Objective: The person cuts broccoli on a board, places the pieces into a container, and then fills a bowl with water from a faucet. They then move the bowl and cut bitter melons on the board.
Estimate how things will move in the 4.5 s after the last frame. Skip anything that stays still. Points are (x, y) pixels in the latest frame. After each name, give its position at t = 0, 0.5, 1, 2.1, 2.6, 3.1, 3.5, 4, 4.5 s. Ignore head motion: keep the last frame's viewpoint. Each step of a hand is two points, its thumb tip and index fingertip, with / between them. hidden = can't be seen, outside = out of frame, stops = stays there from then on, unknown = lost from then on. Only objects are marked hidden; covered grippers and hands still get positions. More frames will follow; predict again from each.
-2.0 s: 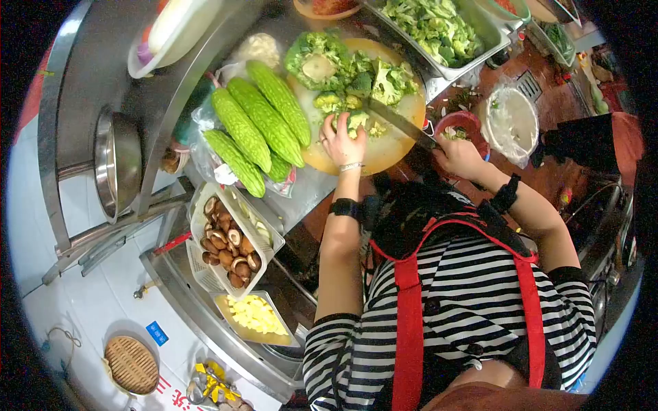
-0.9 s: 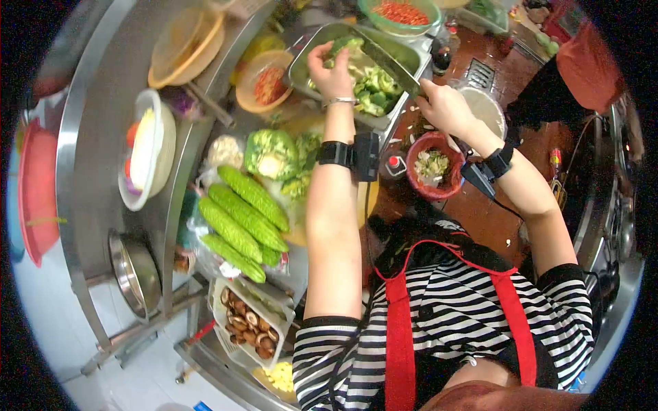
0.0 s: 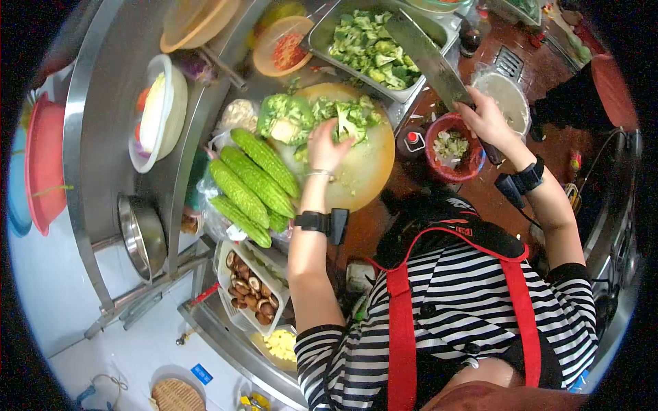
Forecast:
steel cleaver: (430, 60) (397, 109) (357, 169) (352, 171) (343, 179) (344, 183) (346, 195) (393, 131) (370, 159)
large broccoli chunk: (353, 121) (330, 158) (336, 184) (321, 190) (325, 189) (328, 196) (329, 199) hidden hidden
left hand: (352, 139)/(334, 117) (320, 170)/(312, 161) (336, 195)/(319, 193) (327, 197)/(313, 201) (336, 196)/(323, 195) (332, 202)/(323, 202) (336, 207)/(324, 210) (356, 162)/(340, 148) (348, 186)/(336, 177)
right hand: (458, 106)/(455, 97) (436, 145)/(435, 134) (403, 181)/(400, 168) (390, 179)/(388, 169) (382, 184)/(378, 175) (382, 187)/(379, 178) (376, 199)/(376, 191) (428, 157)/(429, 146) (417, 178)/(418, 167)

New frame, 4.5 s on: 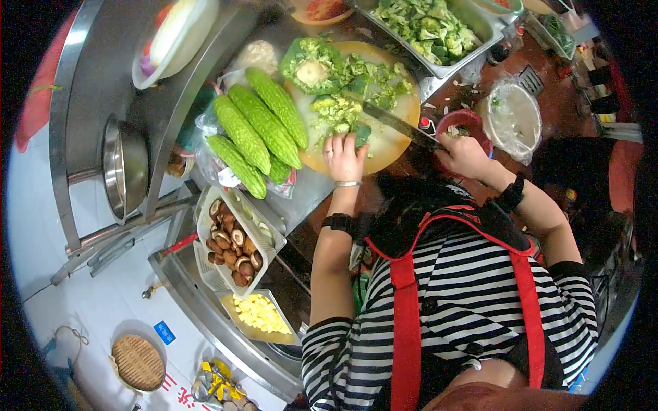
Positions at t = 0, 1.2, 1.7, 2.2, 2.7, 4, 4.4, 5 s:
steel cleaver: (396, 123) (397, 140) (452, 38) (409, 52) (418, 142) (373, 143) (376, 134) (387, 111)
small broccoli chunk: hidden hidden hidden (342, 105) (336, 106) (349, 135) (352, 139) hidden
left hand: (364, 147)/(355, 135) (371, 123)/(357, 110) (431, 18)/outside (316, 56)/(314, 55) (337, 115)/(318, 109) (352, 153)/(337, 143) (354, 146)/(340, 140) (356, 127)/(323, 110)
right hand: (440, 153)/(443, 144) (414, 160)/(408, 154) (470, 78)/(467, 71) (449, 87)/(449, 79) (459, 162)/(457, 152) (409, 156)/(406, 148) (417, 151)/(418, 144) (420, 137)/(422, 129)

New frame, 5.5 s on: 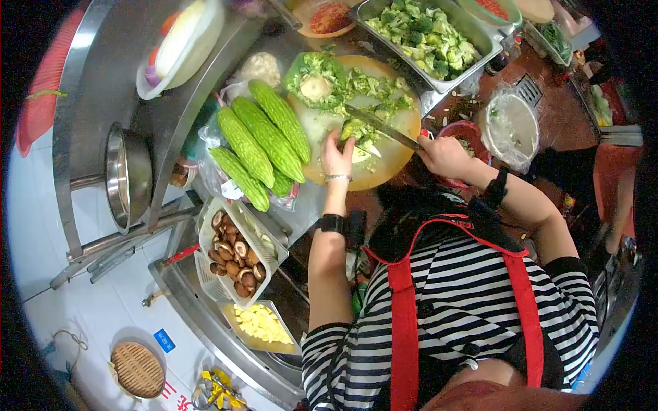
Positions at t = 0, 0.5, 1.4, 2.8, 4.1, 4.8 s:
steel cleaver: (387, 128) (367, 134) (391, 134) (420, 115) (502, 75) (522, 87)
left hand: (352, 138)/(338, 132) (346, 160)/(331, 156) (381, 122)/(365, 107) (400, 104)/(381, 87) (383, 74)/(376, 66) (359, 140)/(338, 129)
right hand: (423, 154)/(423, 144) (411, 156)/(407, 146) (404, 167)/(398, 161) (434, 143)/(435, 137) (509, 114)/(507, 107) (526, 131)/(524, 125)

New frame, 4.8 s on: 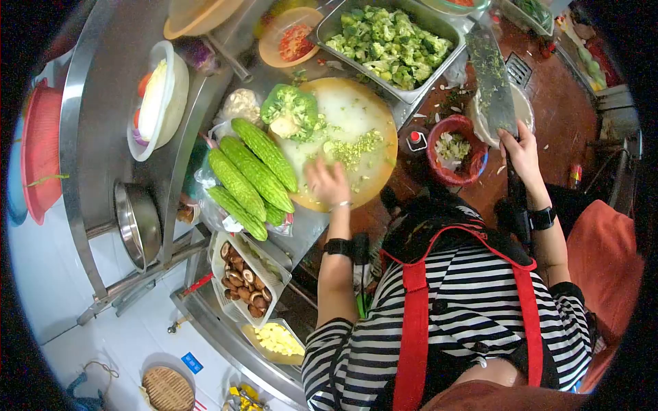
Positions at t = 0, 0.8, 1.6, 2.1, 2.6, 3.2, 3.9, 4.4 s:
steel cleaver: (492, 80) (500, 90) (419, 118) (369, 136) (343, 149) (330, 151) (335, 146) (336, 173)
broccoli head: (290, 112) (290, 112) (290, 107) (318, 141) (315, 144) (313, 143) (320, 122) (320, 122)
left hand: (339, 163)/(317, 157) (334, 118)/(323, 111) (295, 115)/(263, 113) (327, 154)/(304, 153) (325, 157)/(307, 159) (314, 155)/(299, 159) (326, 197)/(310, 190) (327, 189)/(313, 190)
right hand: (503, 129)/(501, 121) (509, 135)/(508, 128) (461, 158)/(461, 146) (410, 162)/(416, 155) (385, 164)/(388, 156) (369, 166)/(365, 161) (371, 161)/(378, 150) (374, 177)/(370, 171)

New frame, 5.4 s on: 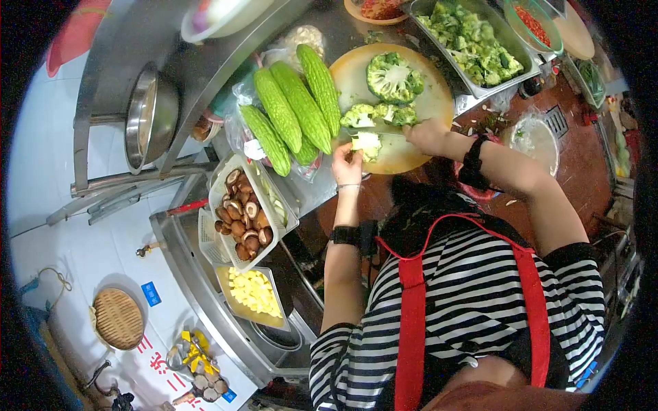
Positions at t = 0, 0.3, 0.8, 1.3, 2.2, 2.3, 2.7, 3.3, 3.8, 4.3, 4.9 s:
steel cleaver: (378, 128) (420, 108) (475, 120) (442, 129) (436, 128) (435, 128) (429, 128) (437, 153) (405, 137) (403, 141) (441, 119)
broccoli piece with stalk: (366, 145) (407, 169) hidden hidden hidden hidden hidden hidden hidden hidden hidden
left hand: (358, 149)/(349, 144) (393, 175)/(388, 163) (401, 125)/(404, 108) (409, 150)/(397, 138) (405, 131)/(403, 121) (388, 132)/(387, 120) (390, 133)/(384, 116) (382, 132)/(373, 120) (386, 148)/(378, 138) (381, 150)/(372, 144) (404, 143)/(387, 123)
right hand: (419, 143)/(416, 134) (450, 132)/(453, 122) (500, 154)/(502, 146) (473, 158)/(476, 149) (467, 154)/(469, 147) (468, 157)/(469, 149) (462, 159)/(465, 152) (466, 176)/(469, 167) (440, 161)/(441, 154) (436, 161)/(436, 154) (471, 153)/(474, 145)

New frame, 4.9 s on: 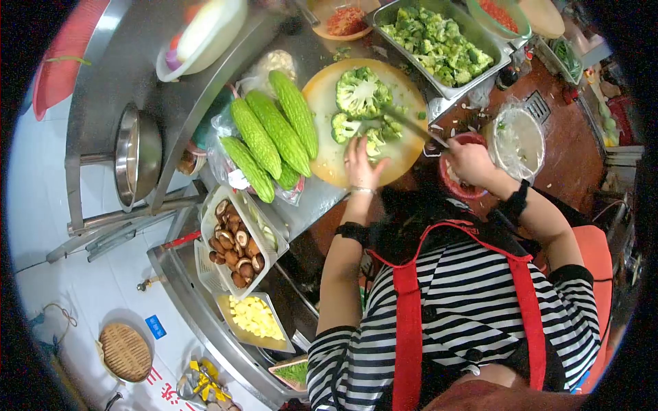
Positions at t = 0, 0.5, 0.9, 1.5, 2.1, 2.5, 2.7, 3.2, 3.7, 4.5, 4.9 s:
steel cleaver: (414, 126) (420, 138) (432, 138) (469, 91) (385, 149) (370, 147) (373, 147) (367, 151) (363, 156) (400, 148) (366, 166)
broccoli floret: (344, 127) (344, 127) (344, 127) (353, 130) (359, 152) (355, 146) (354, 151) (354, 158) (352, 160) (350, 161) (352, 166)
handful of cut broccoli florets: (382, 132) (390, 129) (400, 121) hidden hidden hidden hidden hidden hidden hidden hidden
left hand: (382, 155)/(362, 138) (400, 133)/(384, 123) (406, 126)/(397, 115) (351, 121)/(332, 111) (360, 159)/(347, 155) (358, 155)/(346, 152) (355, 159)/(342, 152) (354, 169)/(342, 166) (350, 177)/(340, 176) (355, 171)/(339, 160) (352, 179)/(335, 175)
right hand: (448, 156)/(451, 147) (440, 165)/(438, 160) (452, 167)/(449, 158) (498, 135)/(502, 129) (424, 170)/(424, 160) (408, 170)/(405, 160) (407, 162)/(404, 153) (406, 170)/(403, 162) (410, 173)/(406, 163) (438, 174)/(440, 161) (401, 179)/(401, 170)

